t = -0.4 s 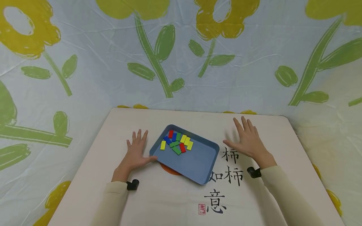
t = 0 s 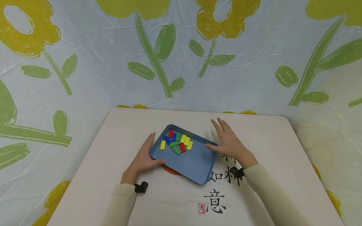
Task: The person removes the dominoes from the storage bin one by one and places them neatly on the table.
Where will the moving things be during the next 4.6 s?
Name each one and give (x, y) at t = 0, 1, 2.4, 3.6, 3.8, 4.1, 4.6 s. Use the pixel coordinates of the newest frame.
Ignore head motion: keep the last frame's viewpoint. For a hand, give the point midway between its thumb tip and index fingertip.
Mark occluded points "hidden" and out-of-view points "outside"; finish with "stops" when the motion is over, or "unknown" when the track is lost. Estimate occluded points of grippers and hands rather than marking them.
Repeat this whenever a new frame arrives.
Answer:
red domino: (183, 148) (183, 148) (182, 150) (219, 134) stops
right hand: (209, 133) (181, 144) (180, 152) (219, 136) (219, 136) (219, 135) (217, 132)

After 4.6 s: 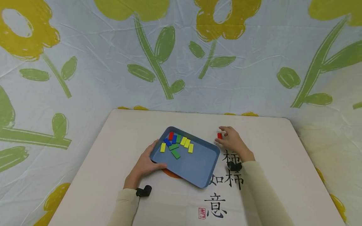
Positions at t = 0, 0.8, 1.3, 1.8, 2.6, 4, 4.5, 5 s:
green domino: (175, 154) (175, 154) (175, 154) (175, 153) (175, 156) (185, 144) (207, 133) (222, 134)
right hand: (218, 134) (197, 137) (180, 146) (174, 153) (172, 157) (184, 147) (206, 134) (222, 136)

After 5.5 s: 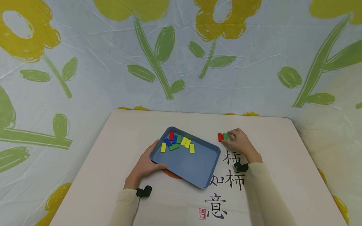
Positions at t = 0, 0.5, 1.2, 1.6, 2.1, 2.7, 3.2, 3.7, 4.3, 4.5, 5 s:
yellow domino: (192, 148) (192, 148) (192, 148) (192, 148) (192, 148) (192, 148) (190, 149) (189, 150) (193, 144) (200, 139) (216, 134)
right hand: (226, 139) (226, 139) (224, 136) (215, 133) (198, 140) (193, 151) (189, 151) (188, 152) (194, 146) (200, 141) (216, 136)

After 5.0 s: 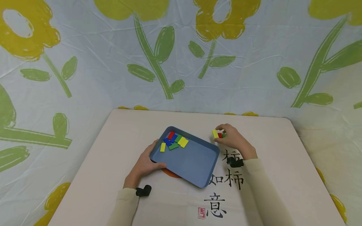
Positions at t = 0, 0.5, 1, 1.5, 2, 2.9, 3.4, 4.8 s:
yellow domino: (215, 134) (227, 135) (230, 137) stops
right hand: (216, 135) (227, 137) (231, 139) (231, 139) (231, 138) (218, 130) (205, 135) (185, 147)

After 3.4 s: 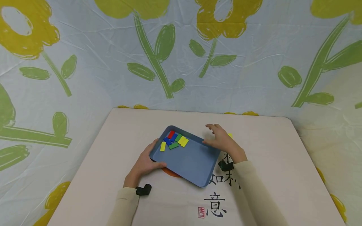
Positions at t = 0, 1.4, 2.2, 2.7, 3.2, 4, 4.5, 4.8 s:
yellow domino: (185, 143) (183, 142) (185, 143) (186, 144) (192, 137) (216, 133) (229, 135) (234, 137)
right hand: (205, 134) (185, 146) (183, 145) (184, 145) (191, 140) (216, 135) (230, 137) (235, 138)

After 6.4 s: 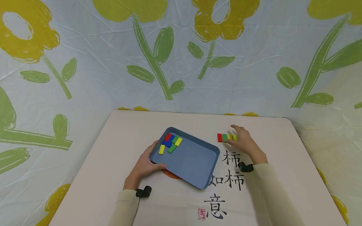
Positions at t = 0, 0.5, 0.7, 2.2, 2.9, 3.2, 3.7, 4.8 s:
yellow domino: (178, 142) (178, 142) (178, 142) (179, 141) (179, 142) (179, 142) (180, 142) (194, 135)
right hand: (230, 134) (213, 131) (203, 133) (180, 147) (178, 144) (178, 144) (179, 144) (194, 137)

